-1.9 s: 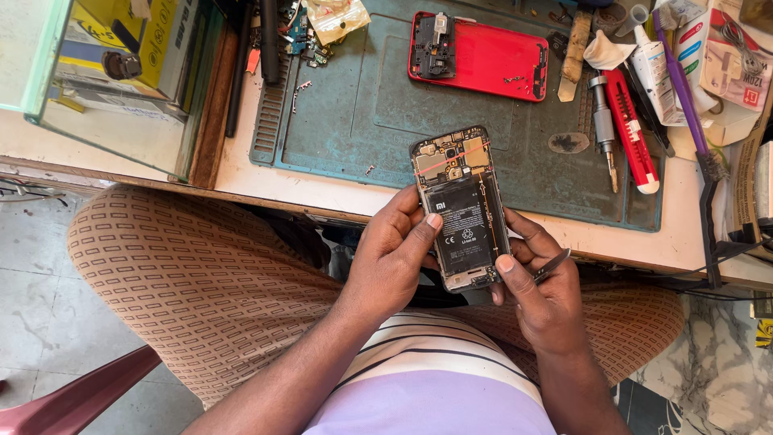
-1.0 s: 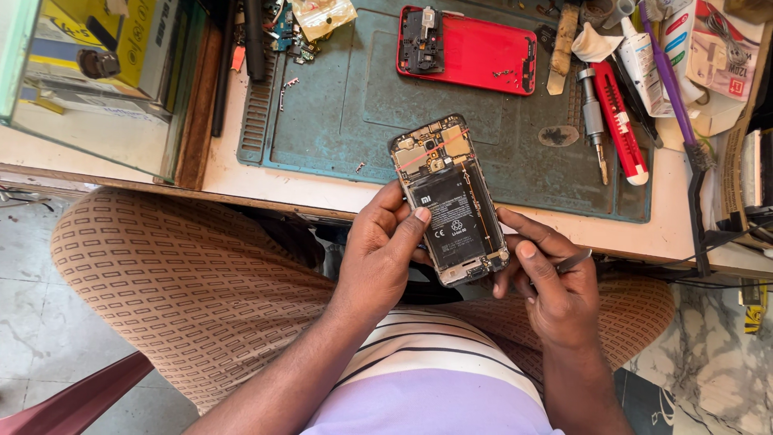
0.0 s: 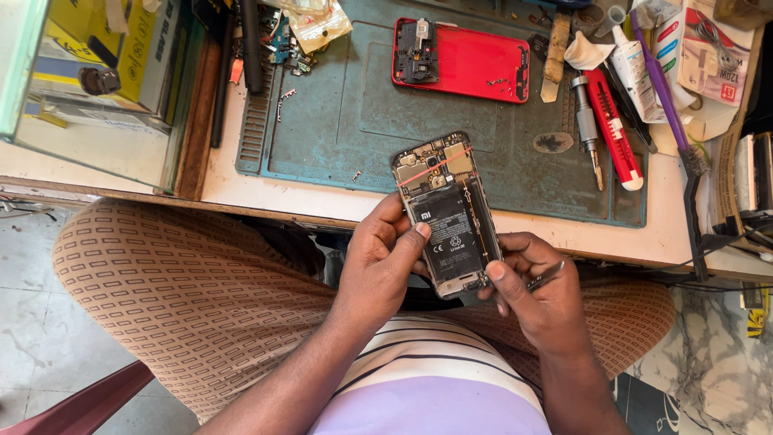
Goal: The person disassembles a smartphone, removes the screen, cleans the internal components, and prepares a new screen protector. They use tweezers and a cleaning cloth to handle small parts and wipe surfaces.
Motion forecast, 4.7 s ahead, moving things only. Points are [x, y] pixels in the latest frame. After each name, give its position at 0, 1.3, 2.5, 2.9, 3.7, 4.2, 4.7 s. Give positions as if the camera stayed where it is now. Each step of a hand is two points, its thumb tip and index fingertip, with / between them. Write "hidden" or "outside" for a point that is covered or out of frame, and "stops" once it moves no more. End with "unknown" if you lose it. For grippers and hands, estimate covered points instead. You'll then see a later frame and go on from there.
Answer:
opened smartphone chassis with rubber band: [447, 214] [471, 268] [463, 289] [460, 259] [482, 111] [477, 147] [464, 144]
metal tweezers: [541, 279] [562, 244] [550, 243] [547, 292] [528, 180] [511, 221] [603, 233]
left hand: [425, 224]/[431, 187] [452, 236]/[472, 231] [461, 251]/[447, 267] [439, 217]/[462, 215] [439, 271]/[442, 250] [430, 265]/[435, 243] [379, 232]/[383, 210]
right hand: [498, 266]/[489, 247] [511, 231]/[509, 223] [497, 239]/[484, 218] [492, 297]/[493, 260] [517, 142]/[513, 121] [489, 188]/[474, 164] [562, 178]/[541, 159]

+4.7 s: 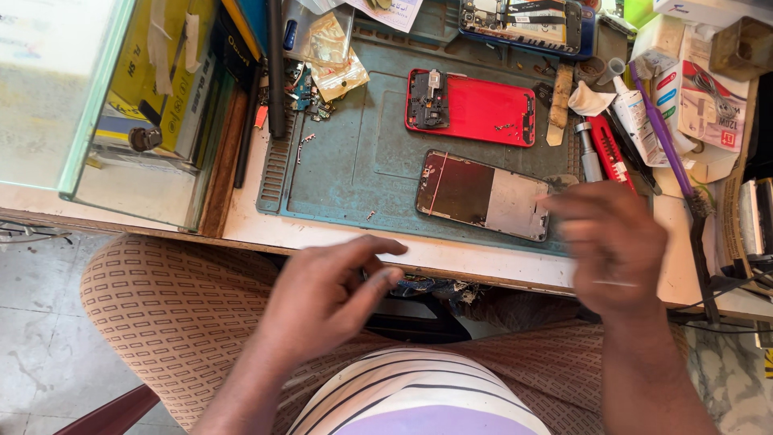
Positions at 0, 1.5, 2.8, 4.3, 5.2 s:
metal tweezers: [610, 283] [491, 198] [493, 198] [611, 210] [615, 220]
left hand: [395, 275]/[398, 253] [415, 178]/[361, 156] [414, 176]/[361, 158] [433, 223]/[420, 140] [423, 220]/[429, 136]
right hand: [569, 230]/[549, 208] [445, 198]/[453, 189] [447, 204]/[449, 196] [574, 203]/[578, 182] [581, 202]/[582, 192]

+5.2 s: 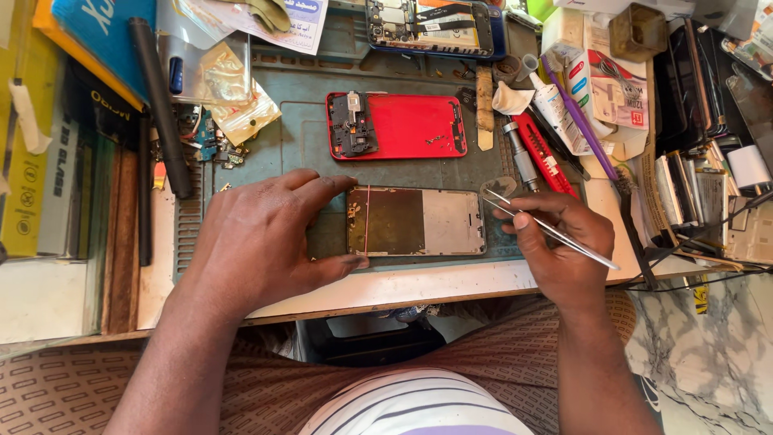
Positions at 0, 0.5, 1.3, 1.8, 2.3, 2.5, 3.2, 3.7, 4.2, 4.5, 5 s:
opened smartphone chassis with rubber band: [415, 222] [414, 221] [414, 220] [411, 220] [402, 222] [403, 220] [396, 230] stops
metal tweezers: [551, 230] [543, 229] [538, 214] [479, 211] [438, 205] [454, 199] [422, 199] [422, 200] [433, 199] [434, 199] [440, 198]
left hand: [359, 266]/[349, 170] [357, 262]/[353, 172] [360, 267]/[354, 173] [359, 268]/[351, 177] [360, 269]/[349, 175] [357, 272]/[339, 178] [341, 264]/[327, 200] stops
right hand: [516, 214]/[516, 203] [506, 212]/[508, 199] [498, 203]/[499, 191] [435, 205]/[435, 186] [399, 203]/[397, 185] [411, 192]/[411, 182] [380, 202]/[380, 190] [377, 201]/[379, 190] [385, 191]/[387, 182] [387, 192]/[389, 184] [393, 188]/[395, 184]

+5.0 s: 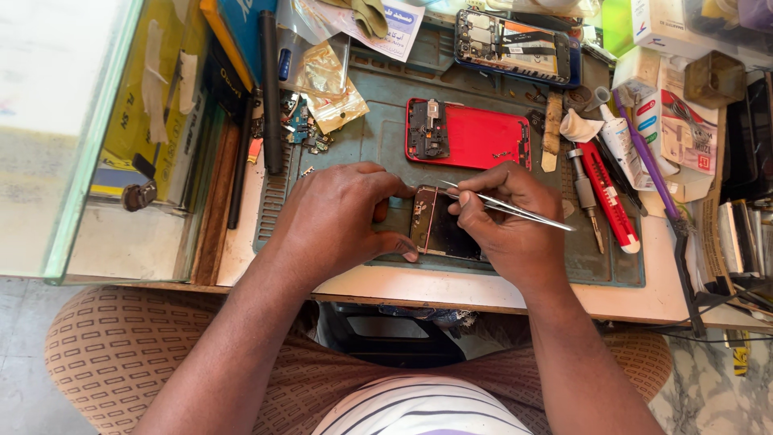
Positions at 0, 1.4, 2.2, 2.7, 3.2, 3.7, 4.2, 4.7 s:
opened smartphone chassis with rubber band: [459, 230] [483, 235] [488, 232] [491, 234] [489, 234] [491, 233] [500, 240] [498, 241]
metal tweezers: [507, 208] [631, 257] [618, 299] [609, 294] [621, 280] [629, 308] [630, 316] [626, 310]
left hand: [401, 253]/[401, 196] [433, 282]/[434, 176] [476, 272]/[463, 191] [474, 276]/[465, 197] [474, 276]/[462, 195] [474, 276]/[469, 193] [464, 278]/[487, 207] [462, 280]/[480, 206]
right hand: [462, 193]/[465, 190] [590, 236]/[590, 230] [576, 268]/[582, 260] [570, 261]/[576, 246] [573, 249]/[575, 238] [579, 293]/[577, 280] [579, 295]/[584, 286] [575, 304]/[579, 288]

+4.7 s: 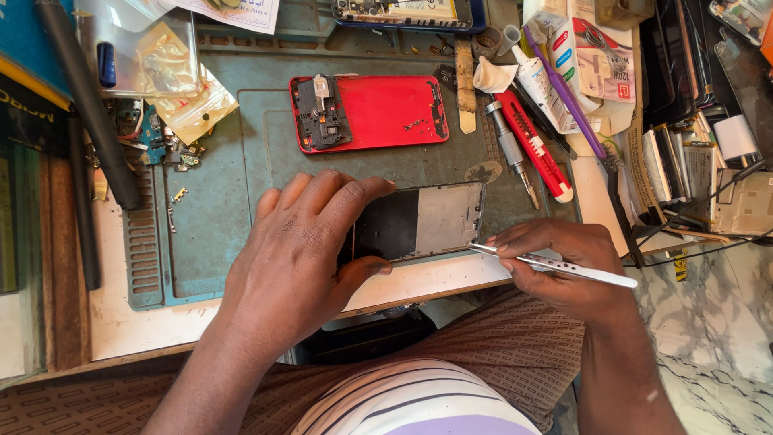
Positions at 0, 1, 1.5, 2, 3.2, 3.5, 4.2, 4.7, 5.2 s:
metal tweezers: [553, 265] [533, 265] [548, 256] [543, 258] [547, 265] [519, 270] [500, 282] [470, 293] [458, 294]
left hand: [382, 273]/[385, 188] [385, 274]/[387, 191] [383, 277]/[384, 192] [385, 274]/[387, 190] [383, 277]/[385, 195] [381, 278]/[383, 194] [358, 240]/[379, 196] [338, 239]/[378, 190] [344, 235]/[377, 191]
right hand: [505, 267]/[507, 249] [476, 270]/[481, 254] [502, 261]/[504, 245] [487, 264]/[492, 247] [495, 268]/[500, 251] [475, 270]/[480, 256] [449, 276]/[453, 260] [420, 286]/[420, 270] [415, 286]/[412, 270]

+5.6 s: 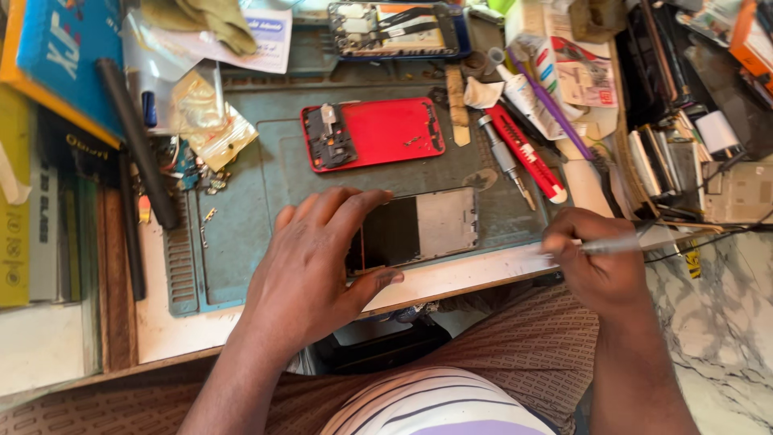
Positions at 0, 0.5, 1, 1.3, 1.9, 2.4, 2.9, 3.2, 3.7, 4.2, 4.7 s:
opened smartphone chassis with rubber band: [412, 228] [417, 222] stops
metal tweezers: [592, 248] [527, 194] stops
left hand: [394, 278]/[381, 193] [400, 272]/[379, 185] [397, 266]/[377, 183] [403, 269]/[380, 185] stops
right hand: [542, 236]/[543, 245] [506, 213]/[538, 218] [673, 131]/[679, 127] [767, 73]/outside [745, 59]/outside [765, 77]/outside outside outside outside outside [763, 61]/outside

